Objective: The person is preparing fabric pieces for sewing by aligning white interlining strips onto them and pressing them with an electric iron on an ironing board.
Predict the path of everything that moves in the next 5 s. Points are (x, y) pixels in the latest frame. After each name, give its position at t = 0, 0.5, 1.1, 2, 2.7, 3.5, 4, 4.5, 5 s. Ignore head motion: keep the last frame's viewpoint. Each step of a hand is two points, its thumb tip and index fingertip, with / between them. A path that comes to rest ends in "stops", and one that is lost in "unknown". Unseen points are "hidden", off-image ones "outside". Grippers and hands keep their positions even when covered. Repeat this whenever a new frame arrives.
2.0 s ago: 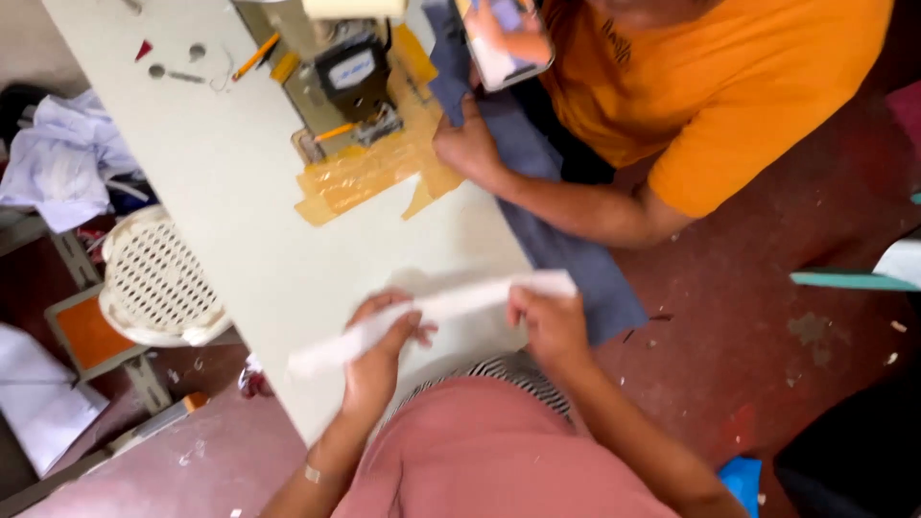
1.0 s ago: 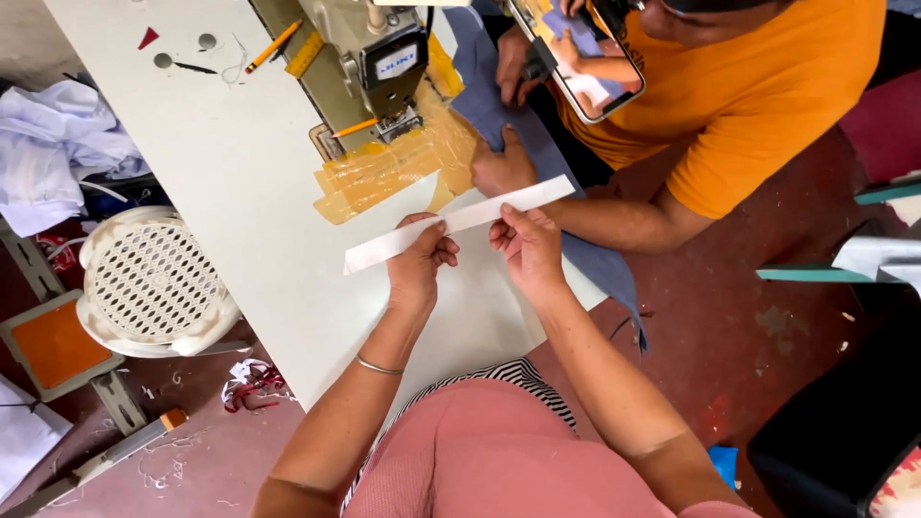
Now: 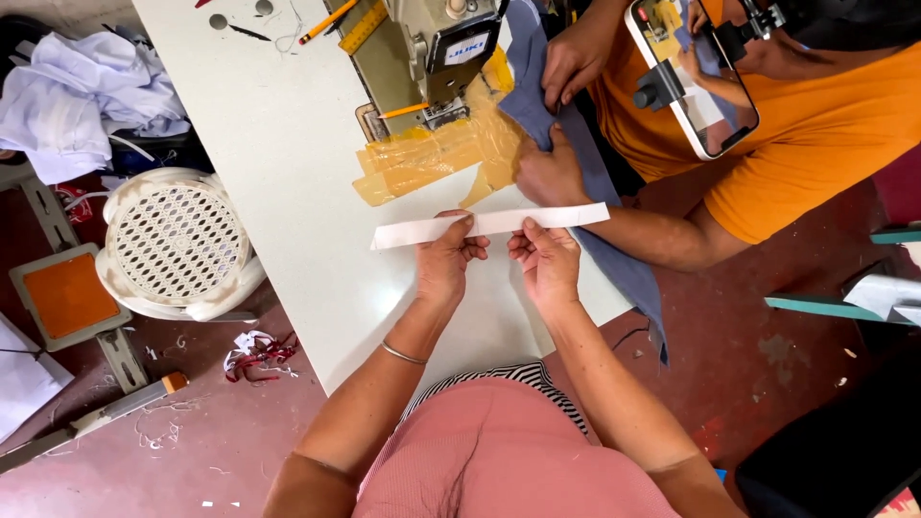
white interlining strip: (491, 223) (508, 211) (505, 217) (515, 231) (538, 235) (535, 230) stops
left hand: (469, 217)/(470, 215) (448, 213)/(448, 212) (445, 227)/(447, 226) (441, 258)/(455, 253) (559, 191)/(576, 188) (486, 239)/(519, 227) (474, 244)/(503, 235) (490, 258)/(491, 256) (498, 255)/(496, 259)
right hand: (525, 219)/(526, 224) (540, 208)/(541, 217) (542, 206)/(540, 214) (557, 207)/(554, 219) (558, 216)/(557, 225) (567, 207)/(566, 219) (567, 206)/(567, 219) (575, 206)/(574, 220) (523, 278)/(529, 227)

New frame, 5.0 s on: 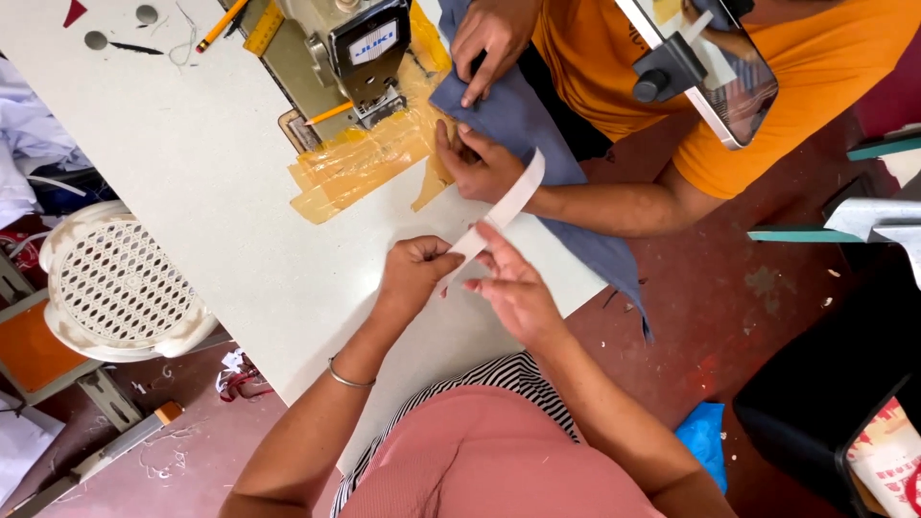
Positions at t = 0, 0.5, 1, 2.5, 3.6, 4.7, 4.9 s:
white interlining strip: (492, 220) (496, 218) (465, 292) (392, 234) (363, 202) (416, 228) (409, 215)
left hand: (457, 257)/(457, 261) (447, 272)/(447, 273) (418, 315)/(420, 312) (416, 224)/(415, 223) (388, 197)/(387, 197) (398, 221)/(397, 220) (396, 218)/(396, 216)
right hand: (486, 280)/(486, 223) (486, 269)/(488, 219) (494, 304)/(485, 269) (441, 271)/(431, 235) (511, 320)/(508, 290) stops

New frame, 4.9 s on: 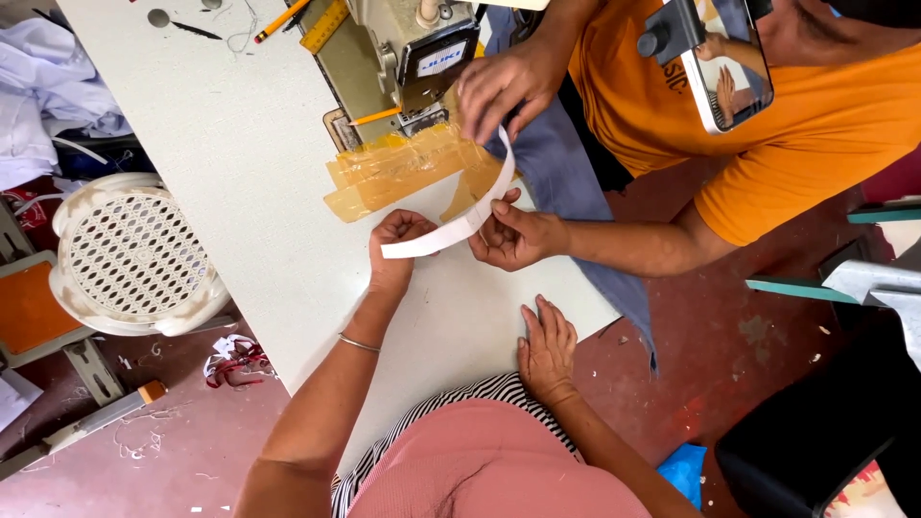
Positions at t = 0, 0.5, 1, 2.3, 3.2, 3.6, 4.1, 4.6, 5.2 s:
white interlining strip: (469, 223) (421, 194) stops
left hand: (427, 223)/(427, 220) (426, 223)/(427, 221) (451, 280)/(454, 276) (453, 290)/(458, 291) (320, 170)/(397, 170) (452, 298)/(461, 288) (472, 310)/(482, 304) stops

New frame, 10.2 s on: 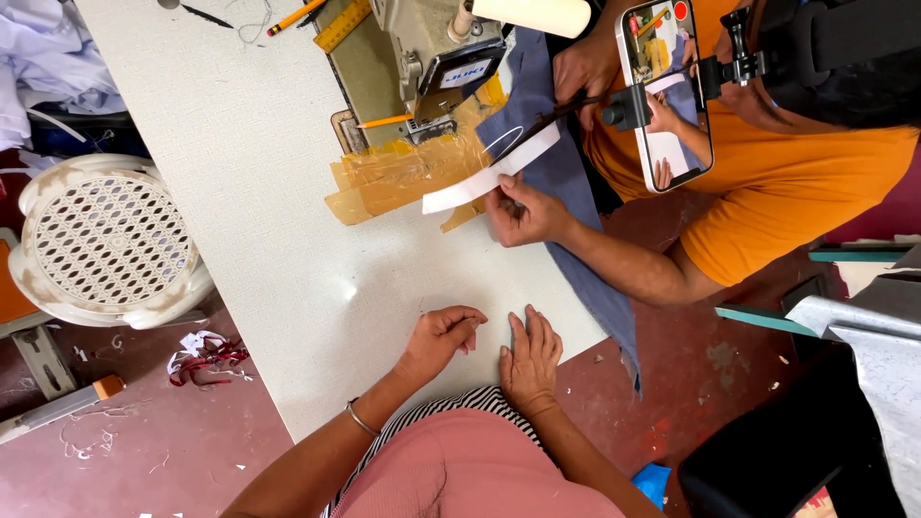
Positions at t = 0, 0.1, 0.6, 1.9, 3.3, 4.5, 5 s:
left hand: (472, 322)/(484, 322) (473, 322)/(484, 322) (474, 322)/(485, 323) (474, 322)/(486, 322) (486, 309)/(488, 299) (452, 186)/(492, 207) (443, 226)/(468, 238)

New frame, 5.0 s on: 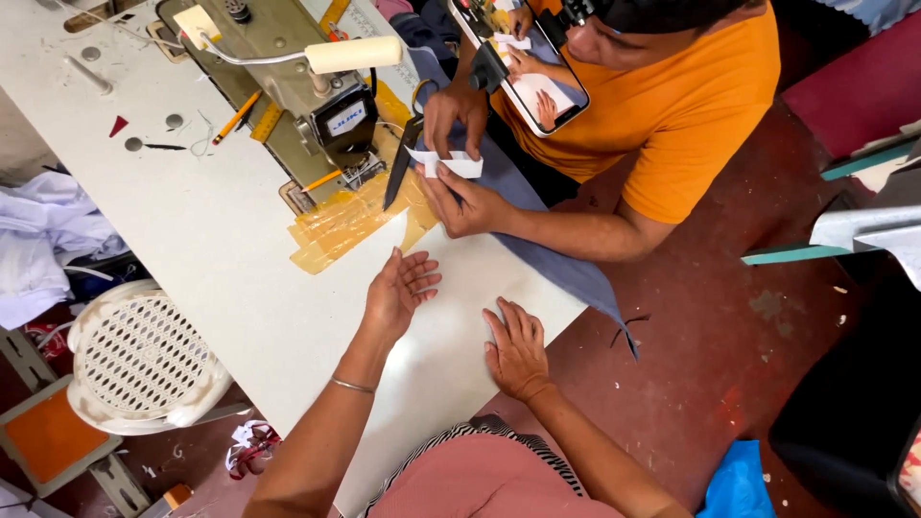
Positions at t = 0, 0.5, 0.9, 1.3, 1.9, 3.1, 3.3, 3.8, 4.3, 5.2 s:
white interlining strip: (452, 167) (452, 167) (452, 167) (452, 167) (452, 167) (450, 221) (435, 240) (797, 385) outside outside
left hand: (392, 247)/(425, 253) (396, 260)/(427, 266) (396, 262)/(428, 268) (398, 262)/(428, 267) (399, 262)/(428, 268) (434, 230)/(461, 228) (427, 257)/(439, 261) (824, 453)/(832, 455) (909, 249)/(909, 246) outside
right hand: (488, 341)/(482, 310) (489, 343)/(484, 311) (489, 343)/(485, 311) (488, 342)/(484, 310) (489, 343)/(485, 310) (490, 340)/(484, 311) (507, 375)/(495, 358) (775, 396)/(711, 376) outside outside

